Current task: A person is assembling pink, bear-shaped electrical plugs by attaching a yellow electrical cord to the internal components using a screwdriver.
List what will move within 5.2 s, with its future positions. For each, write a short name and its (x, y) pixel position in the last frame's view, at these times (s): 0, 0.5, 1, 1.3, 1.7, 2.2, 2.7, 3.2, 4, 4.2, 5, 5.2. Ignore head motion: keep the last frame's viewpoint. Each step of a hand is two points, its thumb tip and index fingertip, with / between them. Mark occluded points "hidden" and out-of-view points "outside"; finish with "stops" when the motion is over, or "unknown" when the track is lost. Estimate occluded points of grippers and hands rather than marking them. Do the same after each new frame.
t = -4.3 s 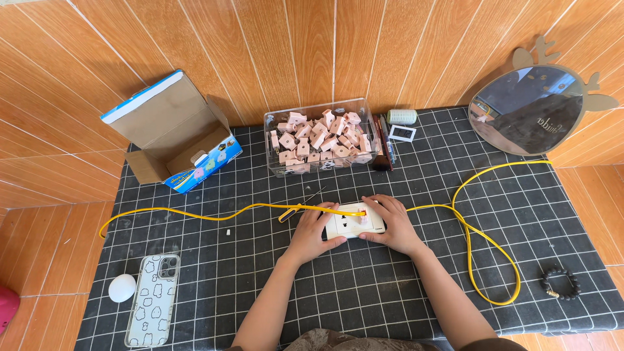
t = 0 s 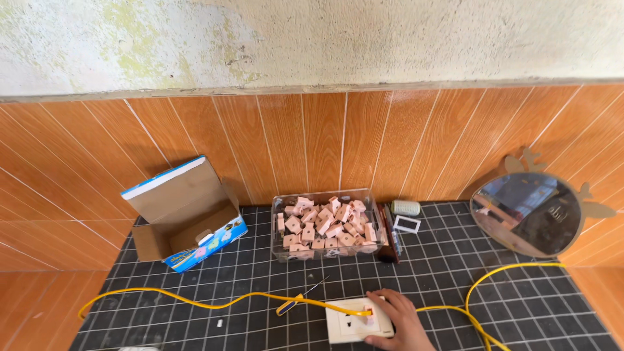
right hand: (364, 339)/(368, 295) (363, 339)/(371, 289) (363, 339)/(365, 294) (362, 344)/(375, 285) (363, 340)/(367, 294) (364, 339)/(368, 292) (363, 338)/(367, 292) (363, 339)/(368, 290) (363, 338)/(368, 292) (363, 339)/(372, 287) (363, 338)/(368, 291) (360, 345)/(364, 295)

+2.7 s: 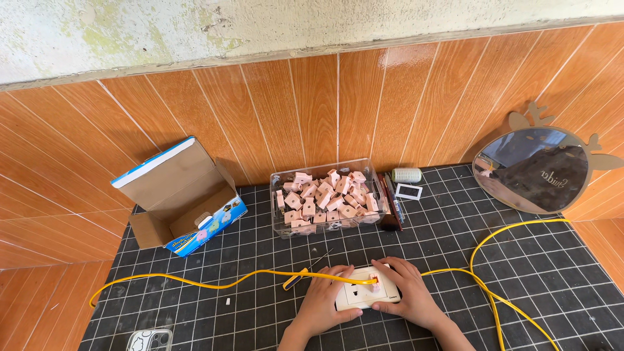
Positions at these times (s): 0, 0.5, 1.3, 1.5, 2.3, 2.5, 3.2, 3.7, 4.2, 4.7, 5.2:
white power strip: (366, 288) (366, 287) (366, 288) (366, 287) (366, 288) (367, 289) (401, 269) (446, 241) stops
yellow electrical cord: (221, 287) (221, 287) (221, 287) (221, 287) (221, 287) (221, 287) (219, 286) (221, 284) (223, 288) (229, 279) (231, 294)
pink plug body: (375, 284) (375, 284) (375, 284) (375, 284) (375, 284) (375, 284) (357, 289) (367, 291) (365, 280) (372, 268) (371, 268)
left hand: (360, 312)/(353, 267) (361, 312)/(353, 266) (361, 313)/(354, 269) (360, 312)/(352, 264) (361, 312)/(354, 270) (363, 312)/(356, 273) (356, 295)/(358, 279) (359, 295)/(362, 281) (346, 289)/(360, 277) (369, 302)/(379, 306) (334, 286)/(335, 287)
right hand: (371, 306)/(373, 262) (371, 307)/(374, 261) (371, 306)/(373, 262) (371, 307)/(377, 257) (371, 306)/(374, 261) (369, 312)/(370, 266) (399, 293)/(421, 252) (437, 256)/(474, 244) (374, 268)/(372, 276) (376, 264)/(368, 257) (377, 271)/(367, 253)

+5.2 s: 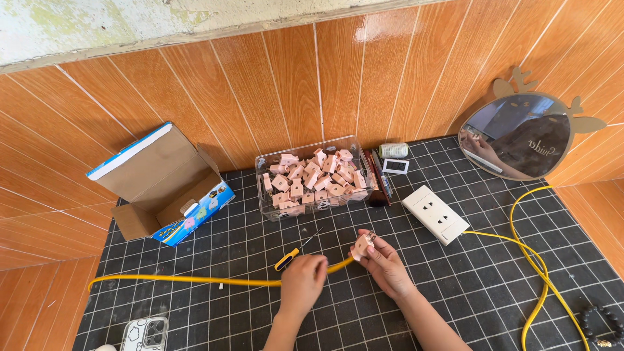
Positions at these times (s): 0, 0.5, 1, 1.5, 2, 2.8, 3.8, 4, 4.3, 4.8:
yellow and black screwdriver: (288, 258) (293, 252) (305, 252) (331, 263) (331, 260) (328, 259) (326, 262) stops
left hand: (326, 266)/(328, 267) (298, 255)/(294, 241) (313, 255)/(310, 249) (335, 268)/(335, 256) (330, 266)/(337, 254) (322, 256)/(332, 256) (326, 261)/(331, 258) (323, 259)/(328, 255) (325, 263)/(329, 255) (326, 264)/(330, 254)
right hand: (368, 248)/(358, 232) (380, 239)/(366, 230) (382, 232)/(364, 225) (382, 235)/(363, 225) (376, 238)/(364, 229) (371, 245)/(370, 232) (367, 246)/(366, 236) stops

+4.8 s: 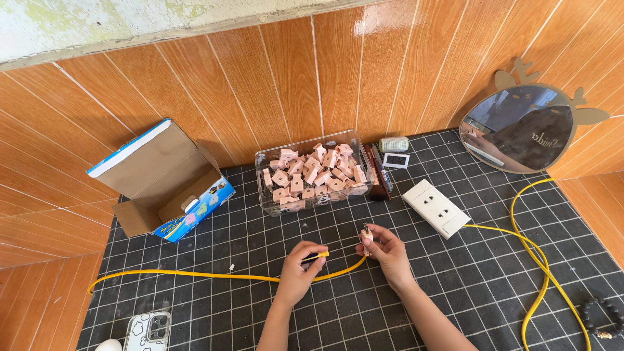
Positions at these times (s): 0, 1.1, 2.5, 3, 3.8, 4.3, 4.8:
yellow and black screwdriver: (321, 254) (323, 257) (315, 253) (313, 245) (338, 267) (340, 275) (341, 276)
pink plug body: (367, 237) (367, 238) (375, 237) (379, 232) hidden hidden (389, 271)
left hand: (325, 259)/(328, 249) (322, 253)/(329, 255) (317, 250)/(320, 251) (315, 249)/(313, 241) (340, 272)/(344, 259) (342, 277)/(342, 271) (346, 274)/(345, 266)
right hand: (365, 241)/(366, 225) (365, 239)/(365, 225) (365, 238)/(373, 233) (375, 233)/(374, 220) (381, 230)/(386, 222) (376, 238)/(377, 241) (378, 244)/(379, 245)

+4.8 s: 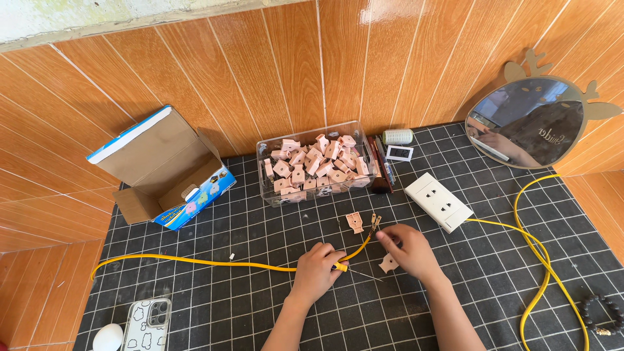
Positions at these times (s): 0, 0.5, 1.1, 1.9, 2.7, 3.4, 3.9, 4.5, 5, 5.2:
yellow and black screwdriver: (340, 266) (344, 273) (346, 277) (333, 248) (329, 244) (329, 246) (327, 248) (327, 248) (338, 255) (342, 254)
left hand: (346, 265)/(344, 256) (348, 265)/(346, 263) (350, 269)/(349, 266) (337, 253)/(338, 242) (330, 249)/(330, 238) (331, 251)/(336, 239) (329, 249)/(336, 244) (333, 248)/(336, 241) (345, 255)/(341, 250) (343, 256)/(345, 246)
right hand: (378, 235)/(379, 237) (380, 227)/(380, 216) (381, 227)/(377, 224) (378, 231)/(373, 225) (382, 229)/(377, 224) (378, 231)/(372, 227) stops

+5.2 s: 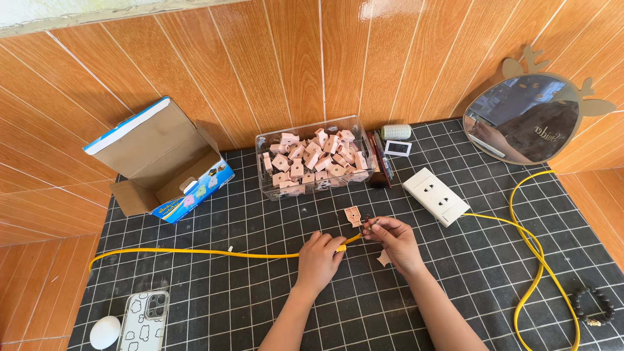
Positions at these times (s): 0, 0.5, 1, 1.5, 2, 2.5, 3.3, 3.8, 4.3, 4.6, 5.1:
yellow and black screwdriver: (340, 248) (339, 251) (339, 251) (329, 248) (320, 243) (321, 244) (323, 242) (322, 243) (323, 244) (324, 243) (332, 242)
metal plug prongs: (371, 223) (370, 237) (366, 241) (367, 234) stops
left hand: (342, 250)/(344, 240) (342, 252)/(344, 244) (341, 252)/(344, 244) (337, 254)/(335, 246) (325, 243)/(325, 236) (325, 246)/(328, 239) (322, 242)/(326, 239) (319, 237)/(325, 238) (319, 236)/(326, 241) (323, 241)/(328, 235) (337, 245)/(337, 239)
right hand: (373, 225)/(370, 222) (383, 221)/(382, 214) (371, 243)/(362, 237) (371, 232)/(367, 231) (372, 231)/(367, 229) (372, 230)/(368, 230) (368, 232)/(366, 231) (369, 230)/(367, 229) (369, 229)/(367, 227) (370, 228)/(368, 226) (373, 226)/(370, 224)

